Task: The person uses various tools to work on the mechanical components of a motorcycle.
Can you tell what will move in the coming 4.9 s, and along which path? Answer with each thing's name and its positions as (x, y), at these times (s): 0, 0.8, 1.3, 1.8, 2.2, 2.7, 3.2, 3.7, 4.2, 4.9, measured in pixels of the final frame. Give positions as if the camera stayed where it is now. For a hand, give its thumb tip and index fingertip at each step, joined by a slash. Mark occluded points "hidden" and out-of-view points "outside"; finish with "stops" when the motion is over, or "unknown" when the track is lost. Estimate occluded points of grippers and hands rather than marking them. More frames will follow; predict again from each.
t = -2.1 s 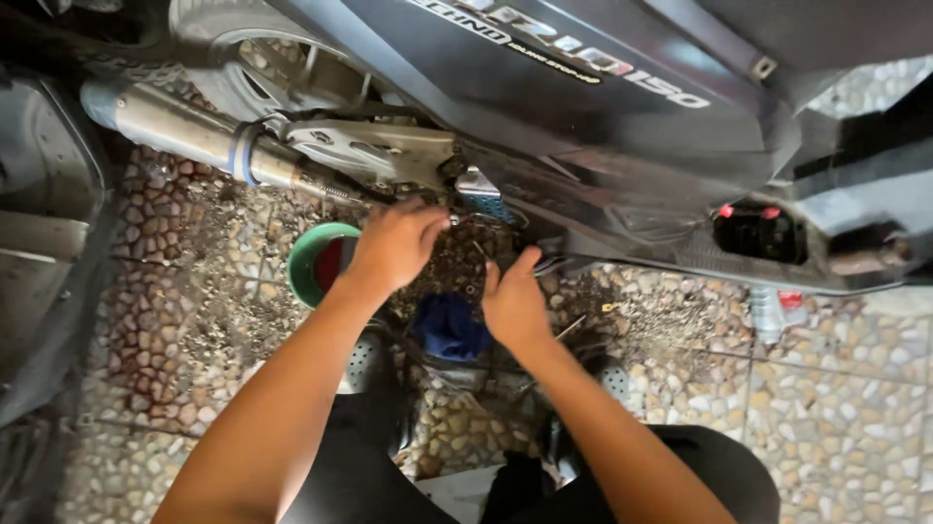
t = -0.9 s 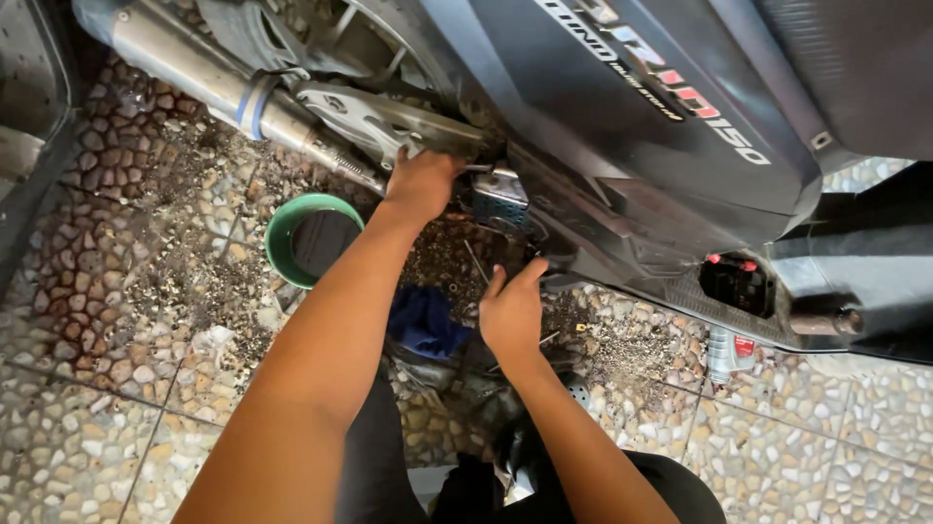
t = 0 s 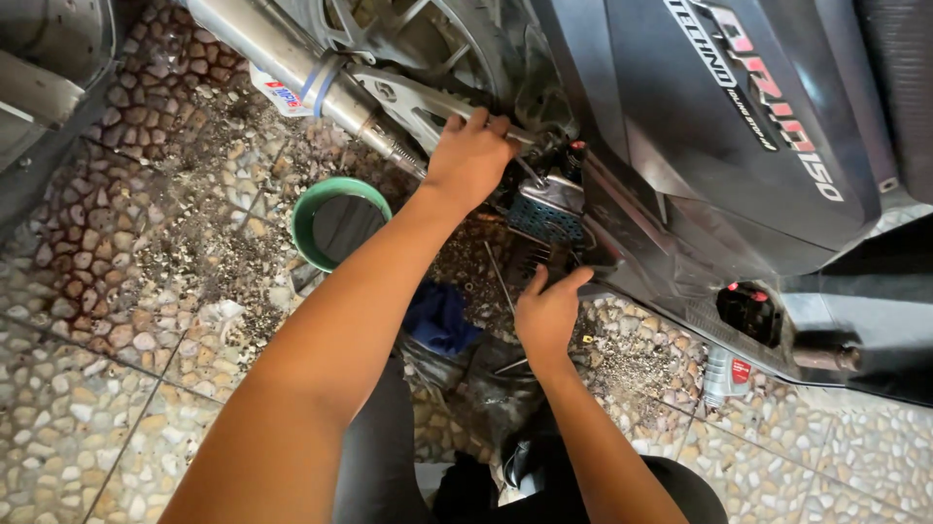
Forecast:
silver metal wrench: (518, 159) (502, 155) (504, 187) (510, 153) (512, 154) (500, 154) (502, 184) (522, 165) (517, 157) (506, 181)
left hand: (490, 162)/(511, 151) (476, 157)/(491, 130) (481, 193)/(487, 187) (480, 152)/(500, 145) (480, 158)/(498, 143) (470, 158)/(489, 140) (476, 184)/(496, 179) (490, 167)/(512, 154) (487, 163)/(505, 147) (478, 184)/(484, 185)

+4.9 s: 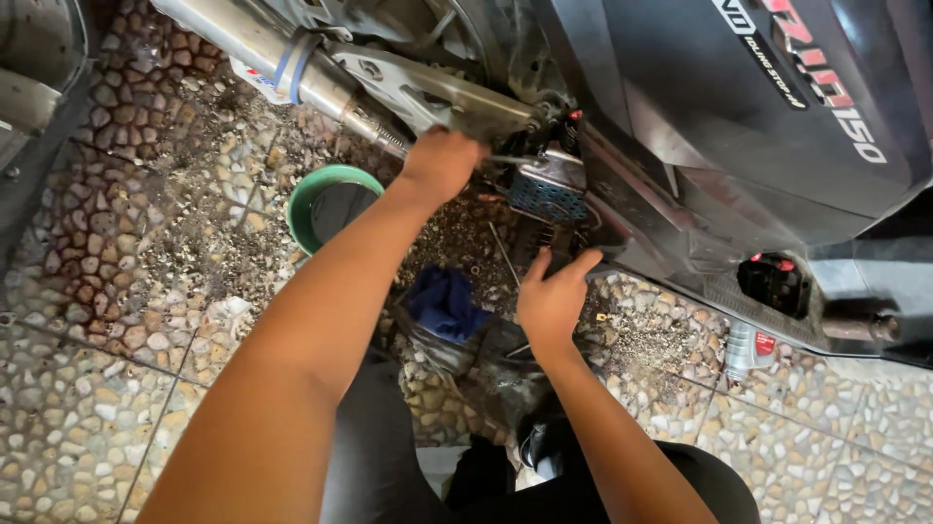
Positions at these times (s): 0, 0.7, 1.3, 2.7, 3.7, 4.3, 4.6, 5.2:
silver metal wrench: (494, 157) (502, 132) (504, 165) (507, 139) (507, 165) (504, 142) (501, 136) (495, 171)
left hand: (465, 162)/(472, 163) (471, 142)/(489, 121) (480, 174)/(493, 168) (489, 136)/(493, 126) (483, 179)/(500, 173) (471, 150)/(492, 136) (475, 141)/(490, 127) (469, 171)/(488, 165)

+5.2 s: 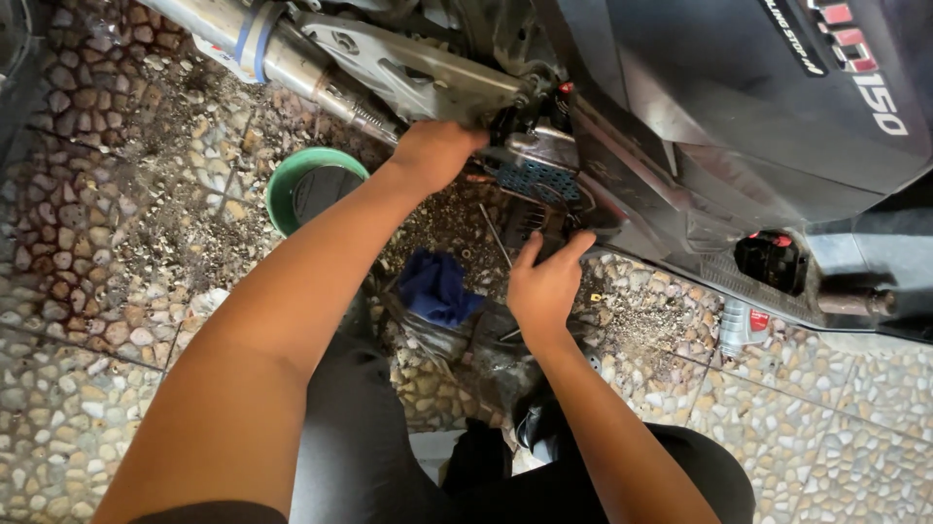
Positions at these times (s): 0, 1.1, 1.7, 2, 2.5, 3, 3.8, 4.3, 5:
silver metal wrench: (488, 148) (490, 134) (486, 119) (496, 107) (488, 140) (491, 142) (500, 143) (484, 112) (492, 114)
left hand: (461, 148)/(481, 142) (455, 141)/(482, 135) (445, 127)/(480, 112) (458, 117)/(488, 96) (457, 146)/(476, 141) (451, 152)/(478, 142) (467, 146)/(496, 137) (464, 114)/(469, 100) (481, 109)/(471, 99)

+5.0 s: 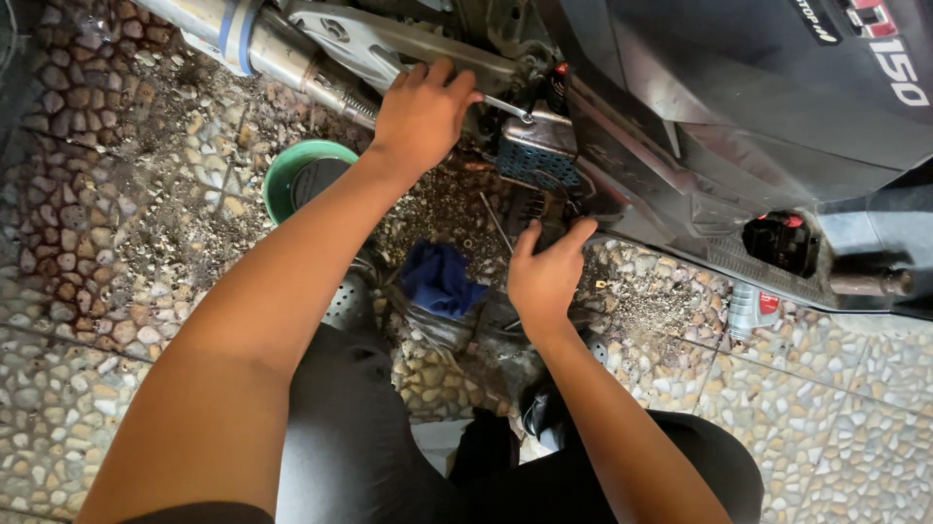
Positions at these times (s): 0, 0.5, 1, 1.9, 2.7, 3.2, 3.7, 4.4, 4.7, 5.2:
silver metal wrench: (485, 99) (483, 104) (485, 139) (487, 98) (483, 123) (484, 101) (484, 128) (481, 100) (476, 100) (475, 141)
left hand: (473, 95)/(463, 85) (447, 113)/(466, 102) (454, 143)/(478, 137) (468, 98)/(468, 85) (443, 126)/(470, 113) (464, 106)/(471, 94) (458, 137)/(471, 135) (444, 110)/(466, 91) (454, 104)/(460, 98) (453, 138)/(461, 137)

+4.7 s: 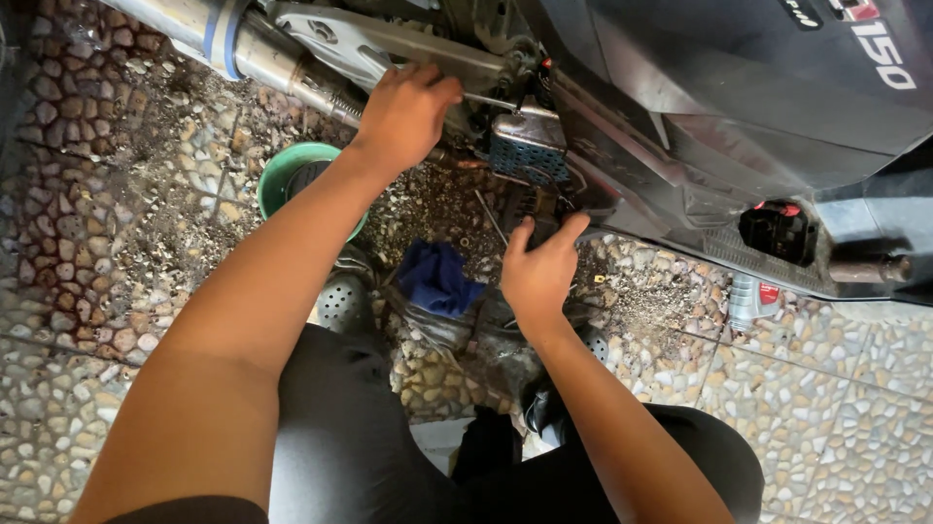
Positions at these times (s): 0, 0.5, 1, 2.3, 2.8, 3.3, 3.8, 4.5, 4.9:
silver metal wrench: (469, 96) (470, 138) (469, 97) (470, 108) (472, 93) (470, 142) (472, 101) (508, 143) (508, 143)
left hand: (447, 101)/(453, 94) (448, 134)/(456, 134) (427, 108)/(453, 85) (430, 112)/(457, 97) (444, 99)/(457, 89) (443, 137)/(466, 131) (434, 108)/(457, 89) (521, 114)/(516, 92) (514, 117)/(514, 100)

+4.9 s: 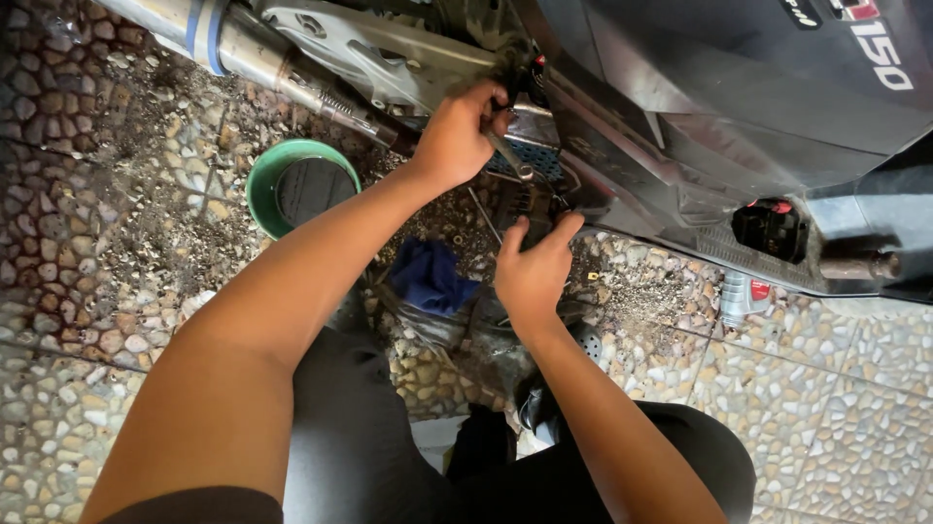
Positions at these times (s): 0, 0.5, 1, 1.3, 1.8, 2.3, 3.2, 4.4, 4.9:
silver metal wrench: (497, 143) (488, 112) (461, 100) (452, 107) (459, 92) (481, 94) (470, 113) (458, 101) (404, 151)
left hand: (503, 117)/(502, 100) (486, 143)/(481, 96) (462, 110)/(451, 96) (449, 117)/(444, 103) (463, 103)/(457, 84) (460, 100)/(475, 91) (470, 118)/(467, 113) (462, 112)/(452, 98) (413, 161)/(402, 142)

